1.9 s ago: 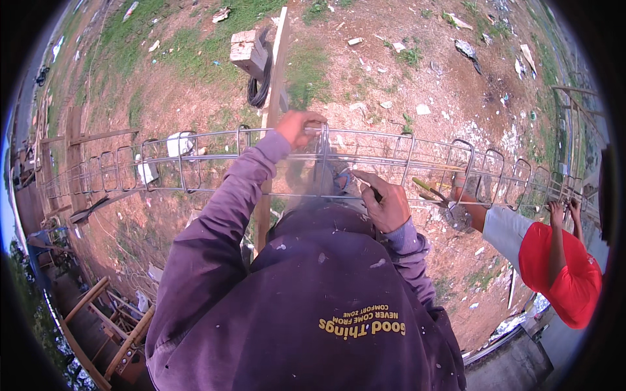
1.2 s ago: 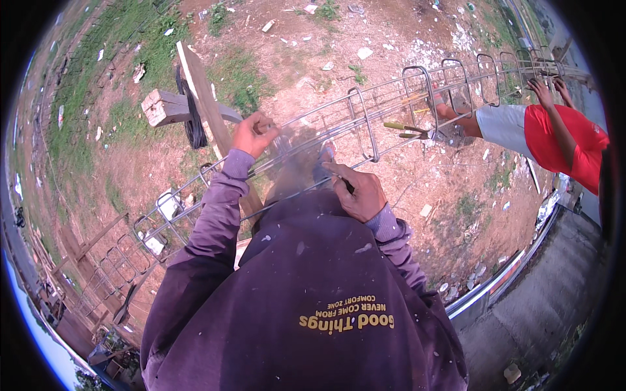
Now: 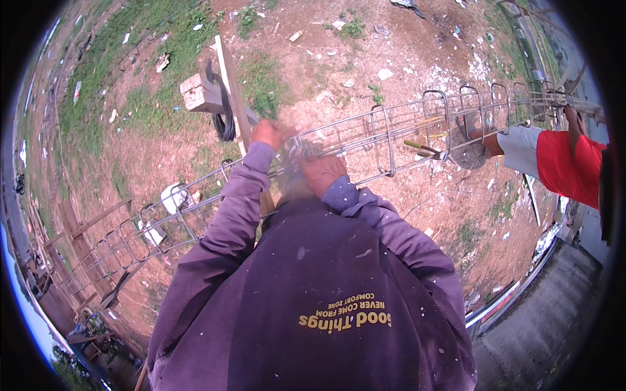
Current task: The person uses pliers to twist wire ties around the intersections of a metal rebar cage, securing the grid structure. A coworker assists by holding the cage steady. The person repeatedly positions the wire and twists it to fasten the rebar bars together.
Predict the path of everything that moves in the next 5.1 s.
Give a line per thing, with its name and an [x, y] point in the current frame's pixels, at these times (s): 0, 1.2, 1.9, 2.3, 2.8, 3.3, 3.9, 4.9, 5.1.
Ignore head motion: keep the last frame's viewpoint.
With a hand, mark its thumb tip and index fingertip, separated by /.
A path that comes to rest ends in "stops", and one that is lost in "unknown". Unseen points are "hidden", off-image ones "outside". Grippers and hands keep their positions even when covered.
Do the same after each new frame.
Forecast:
thin tie wire: [296, 149] [296, 145] [292, 143] [295, 140] [301, 124] [307, 127] [303, 132] [305, 140] [304, 140]
left hand: [296, 130]/[280, 136] [296, 126]/[285, 125] [286, 129]/[283, 127] [290, 129]/[294, 123] [290, 134]/[293, 126] [295, 143]/[297, 130] stops
right hand: [310, 172]/[301, 158] [304, 167]/[302, 162] [306, 171]/[301, 156] [309, 165]/[309, 157] [313, 118]/[313, 117] [313, 124]/[315, 121] [309, 143]/[315, 138] [313, 151]/[314, 148] [312, 146]/[314, 144]

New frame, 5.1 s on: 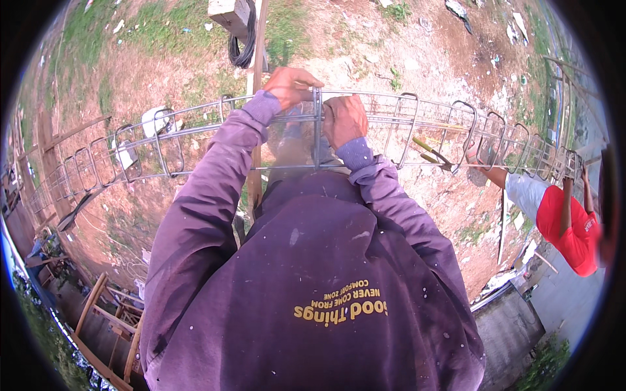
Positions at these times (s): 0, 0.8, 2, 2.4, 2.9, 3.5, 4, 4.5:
yellow-handled pliers: [435, 155] [435, 155] [435, 155] [435, 155] [435, 155] [452, 163] [465, 132] [356, 51]
thin tie wire: [320, 96] [325, 94] [319, 70] [337, 88] [306, 88] [304, 78] [310, 78] [320, 82]
left hand: [311, 96]/[320, 86] [317, 94]/[322, 84] [326, 88]/[319, 73] [317, 78]/[310, 77] [304, 77]/[300, 77] [305, 69]/[299, 78] [314, 70]/[304, 80] [318, 74]/[310, 76]
right hand: [327, 104]/[330, 103] [341, 108]/[328, 101] [307, 58]/[325, 51] [360, 94]/[357, 89] [319, 114]/[316, 113] [463, 167]/[466, 169] [463, 135]/[459, 101] [352, 53]/[367, 27]

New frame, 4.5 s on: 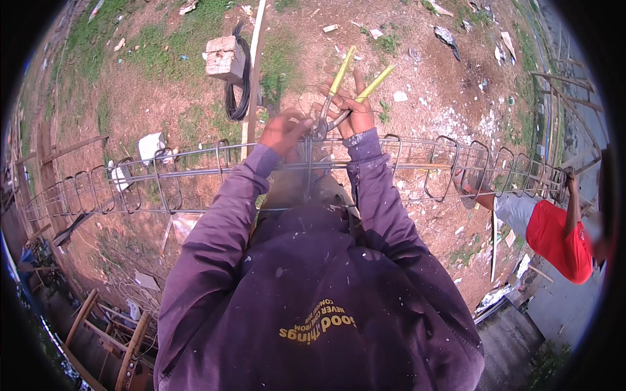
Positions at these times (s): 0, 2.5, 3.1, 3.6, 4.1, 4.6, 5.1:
yellow-handled pliers: [344, 100] [363, 147] [349, 170] [328, 108] [372, 158] [350, 119] [343, 176]
thin tie wire: [310, 129] [408, 129] [386, 209] [331, 54] [368, 83] [402, 115] hidden
left hand: [309, 122]/[301, 122] [396, 155]/[389, 127] [382, 186]/[386, 173] [379, 95]/[369, 95] [384, 191]/[387, 170] [384, 141]/[387, 126] [384, 204]/[389, 195]
right hand: [340, 101]/[356, 72] [317, 149]/[327, 133] [311, 144]/[316, 131] [301, 118]/[305, 101] [317, 148]/[327, 126] [311, 133]/[313, 117] [309, 175]/[320, 151]

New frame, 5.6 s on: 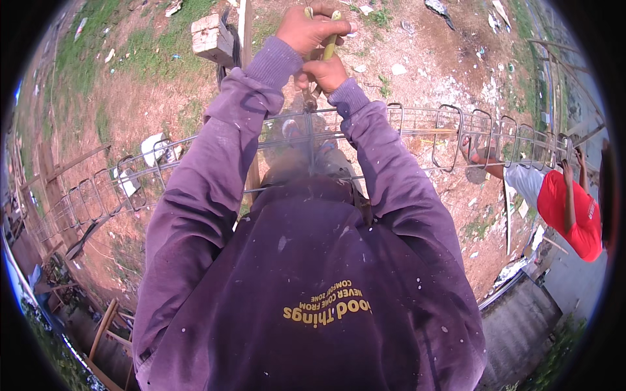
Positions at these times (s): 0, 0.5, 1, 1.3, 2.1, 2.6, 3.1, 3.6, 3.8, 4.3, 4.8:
yellow-handled pliers: [321, 57] [321, 55] [318, 56] [305, 63] [357, 127] [488, 189] [468, 171] [455, 155] stops
thin tie wire: hidden hidden hidden [317, 13] [355, 26] hidden hidden hidden hidden hidden hidden
rectangular steel stirrup: [395, 125] [395, 125] [395, 125] [395, 125] [395, 125] [395, 125] [395, 125] [395, 125] [395, 125] [448, 138] [435, 131]
left hand: [355, 28]/[340, 26] [354, 24]/[338, 18] [345, 29]/[333, 19] [309, 19]/[338, 30] [360, 28]/[380, 61] [427, 128]/[421, 158] [399, 99]/[387, 93] [388, 96]/[375, 95] [381, 74]/[368, 82] [336, 111]/[335, 120] [339, 114]/[336, 124]
right hand: [290, 67]/[293, 66] [287, 72]/[292, 71] [286, 74]/[293, 71] [281, 87]/[290, 81] [379, 124]/[358, 123] [496, 189]/[496, 183] [474, 177]/[474, 178] [458, 161]/[467, 167] [473, 151]/[480, 151] [441, 119]/[445, 119] [438, 115]/[440, 120]

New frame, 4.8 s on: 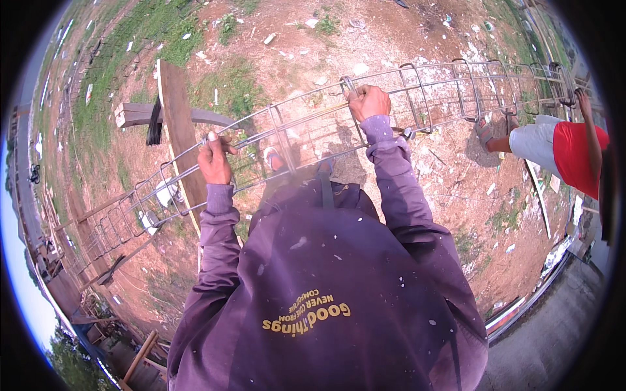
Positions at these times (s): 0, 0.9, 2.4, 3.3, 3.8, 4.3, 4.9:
thin tie wire: hidden [217, 138] [263, 144] [273, 118] [281, 115] [278, 106] [281, 101]
rectangular steel stirrup: [353, 112] [279, 135] stops
left hand: [211, 134]/[228, 141] [146, 126]/[169, 127] [253, 136]/[254, 140] [266, 115]/[265, 116] [284, 107]/[284, 105] [278, 91]/[280, 95] [285, 102]/[277, 105]
right hand: [348, 94]/[358, 98] [254, 154]/[253, 145] [275, 156]/[283, 157] [277, 123]/[285, 128] [278, 129]/[285, 130] [274, 127]/[283, 130] [281, 97]/[287, 99]

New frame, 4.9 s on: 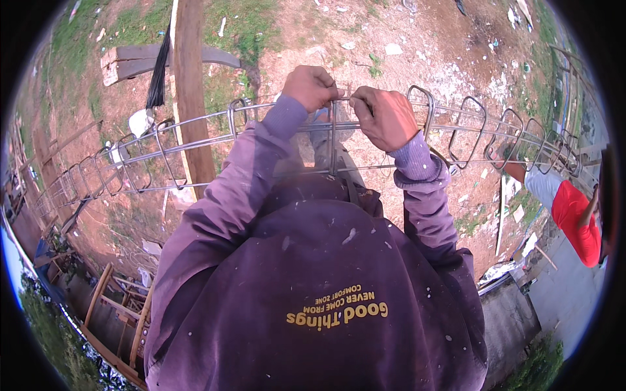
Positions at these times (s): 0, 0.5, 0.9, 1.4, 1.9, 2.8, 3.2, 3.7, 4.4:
yellow-handled pliers: [439, 158] [439, 158] [439, 158] [439, 158] [439, 158] [439, 158] [439, 158] [431, 167] [406, 72]
thin tie wire: [345, 96] [332, 91] [339, 99] [334, 98] [342, 105] [354, 96] [347, 105] [328, 97] [318, 66]
left hand: [344, 94]/[331, 91] [336, 99]/[325, 97] [334, 97]/[323, 96] [330, 98]/[318, 97] [340, 98]/[331, 89] [336, 87]/[332, 84] [329, 88]/[320, 91] [326, 85]/[322, 82] [325, 78]/[317, 76]
right hand: [357, 102]/[359, 103] [331, 99]/[336, 98] [353, 116]/[359, 112] [335, 114]/[335, 100] [357, 132]/[355, 122] [373, 112]/[380, 108] [370, 143]/[380, 125] [447, 171]/[448, 167] [394, 72]/[404, 41]

